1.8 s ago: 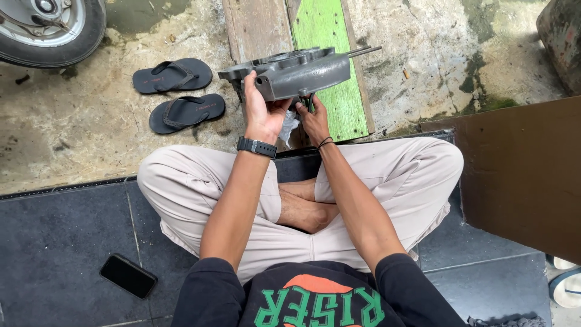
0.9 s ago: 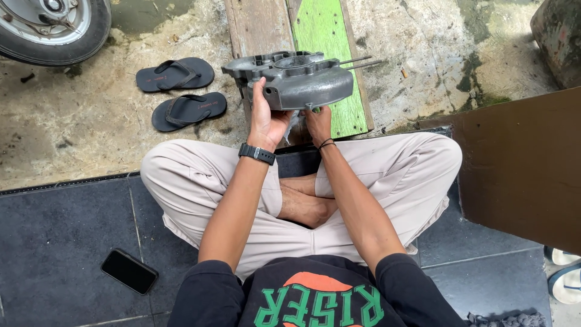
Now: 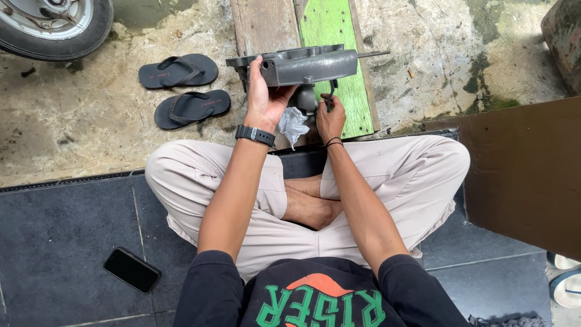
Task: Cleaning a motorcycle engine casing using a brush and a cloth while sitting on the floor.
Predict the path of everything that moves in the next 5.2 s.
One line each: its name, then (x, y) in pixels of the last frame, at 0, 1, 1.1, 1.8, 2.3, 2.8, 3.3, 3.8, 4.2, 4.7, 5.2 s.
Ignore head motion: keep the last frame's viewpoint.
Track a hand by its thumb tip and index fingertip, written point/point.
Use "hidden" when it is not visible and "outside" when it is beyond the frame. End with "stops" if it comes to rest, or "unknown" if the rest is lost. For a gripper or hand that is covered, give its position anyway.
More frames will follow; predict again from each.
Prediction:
grey metal engine casing: (300, 67) (303, 64) (302, 65) (302, 71) (298, 77) (308, 56) (305, 60) stops
small black brush: (330, 98) (344, 92) stops
left hand: (259, 57)/(273, 62) (259, 52)/(275, 58) (260, 53)/(274, 59) (259, 60)/(275, 71) (264, 74)/(278, 79) (268, 50)/(284, 54) (264, 49)/(280, 53) stops
right hand: (323, 101)/(321, 96) (299, 105)/(309, 85) (299, 102)/(307, 83) (303, 89)/(307, 77) (306, 96)/(313, 82) (303, 94)/(318, 77) (297, 96)/(311, 80) (309, 91)/(315, 86) (312, 89)/(319, 87) (291, 78)/(302, 87) (297, 80)/(303, 81)

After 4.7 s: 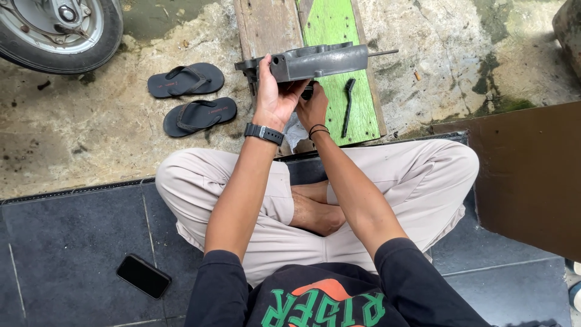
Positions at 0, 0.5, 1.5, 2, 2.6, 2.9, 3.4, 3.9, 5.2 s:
grey metal engine casing: (310, 64) (308, 68) (312, 86) (308, 90) (309, 78) (309, 74) (310, 76) (311, 77) (310, 84)
left hand: (268, 56)/(284, 61) (266, 60)/(284, 64) (276, 83)/(288, 90) (274, 94)/(287, 98) (266, 69)/(282, 78) (266, 61)/(283, 73) (267, 62)/(284, 73) (267, 65)/(285, 75) (274, 82)/(287, 88)
right hand: (296, 87)/(307, 95) (302, 88)/(308, 89) (316, 104)/(314, 94) (318, 104)/(318, 90) (318, 99)/(321, 82) (325, 93)/(327, 86) (303, 104)/(317, 98) (309, 91)/(317, 80) (309, 95)/(322, 83)

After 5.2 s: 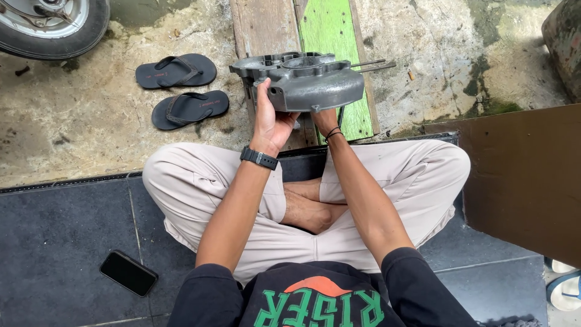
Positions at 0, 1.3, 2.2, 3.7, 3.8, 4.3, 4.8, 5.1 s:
left hand: (269, 78)/(282, 85) (262, 64)/(280, 74) (257, 59)/(277, 69) (262, 64)/(286, 79) stops
right hand: (303, 93)/(317, 81) (293, 103)/(311, 94) (295, 97)/(311, 90) (299, 99)/(310, 93) (298, 99)/(309, 93) (306, 107)/(327, 94) (302, 105)/(312, 100) (305, 101)/(318, 95)

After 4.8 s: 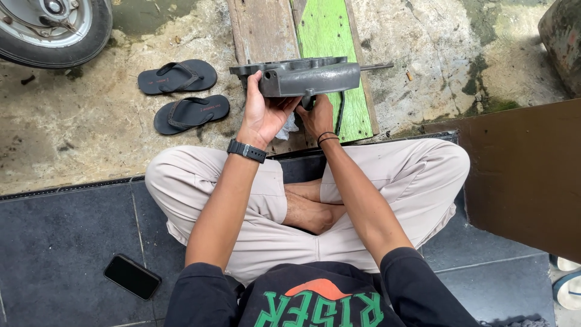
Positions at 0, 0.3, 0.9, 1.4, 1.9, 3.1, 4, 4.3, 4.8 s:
grey metal engine casing: (301, 77) (302, 76) (302, 79) (302, 71) (301, 72) (305, 55) (308, 57) (313, 64) (315, 57)
left hand: (259, 66)/(282, 79) (259, 66)/(283, 79) (258, 70)/(283, 82) (255, 58)/(284, 73) (252, 59)/(285, 78) (266, 48)/(289, 55) (275, 51)/(293, 58) (296, 61)/(308, 73) (290, 57)/(308, 73)
right hand: (300, 106)/(309, 101) (303, 102)/(315, 95) (294, 101)/(311, 94) (297, 98)/(314, 85) (299, 101)/(319, 87) (295, 101)/(312, 89) (311, 97)/(332, 84) (325, 94)/(343, 81) (341, 100)/(356, 97)

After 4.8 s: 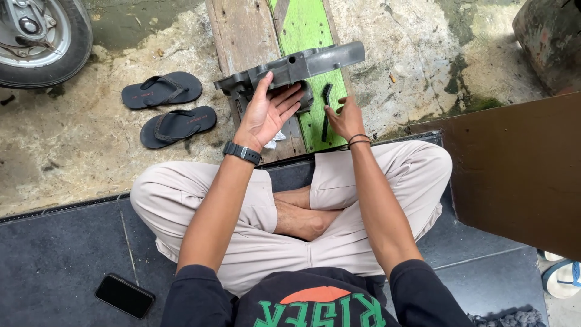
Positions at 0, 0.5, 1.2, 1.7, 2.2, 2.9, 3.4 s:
grey metal engine casing: (294, 69) (299, 67) (295, 74) (296, 73) (289, 74) (277, 74) (276, 71)
small black brush: (327, 112) (327, 112) (327, 112) (327, 112) (327, 112) (314, 106) (309, 96)
left hand: (270, 71)/(289, 84) (285, 68)/(298, 79) (266, 81)/(286, 89) (271, 81)/(291, 88) (248, 78)/(275, 88) (229, 77)/(257, 89) (227, 77)/(254, 88)
right hand: (325, 107)/(339, 103) (315, 101)/(331, 91) (301, 104)/(315, 88) (306, 106)/(319, 93) (308, 110)/(322, 100) (305, 93)/(314, 86) (294, 96)/(299, 80)

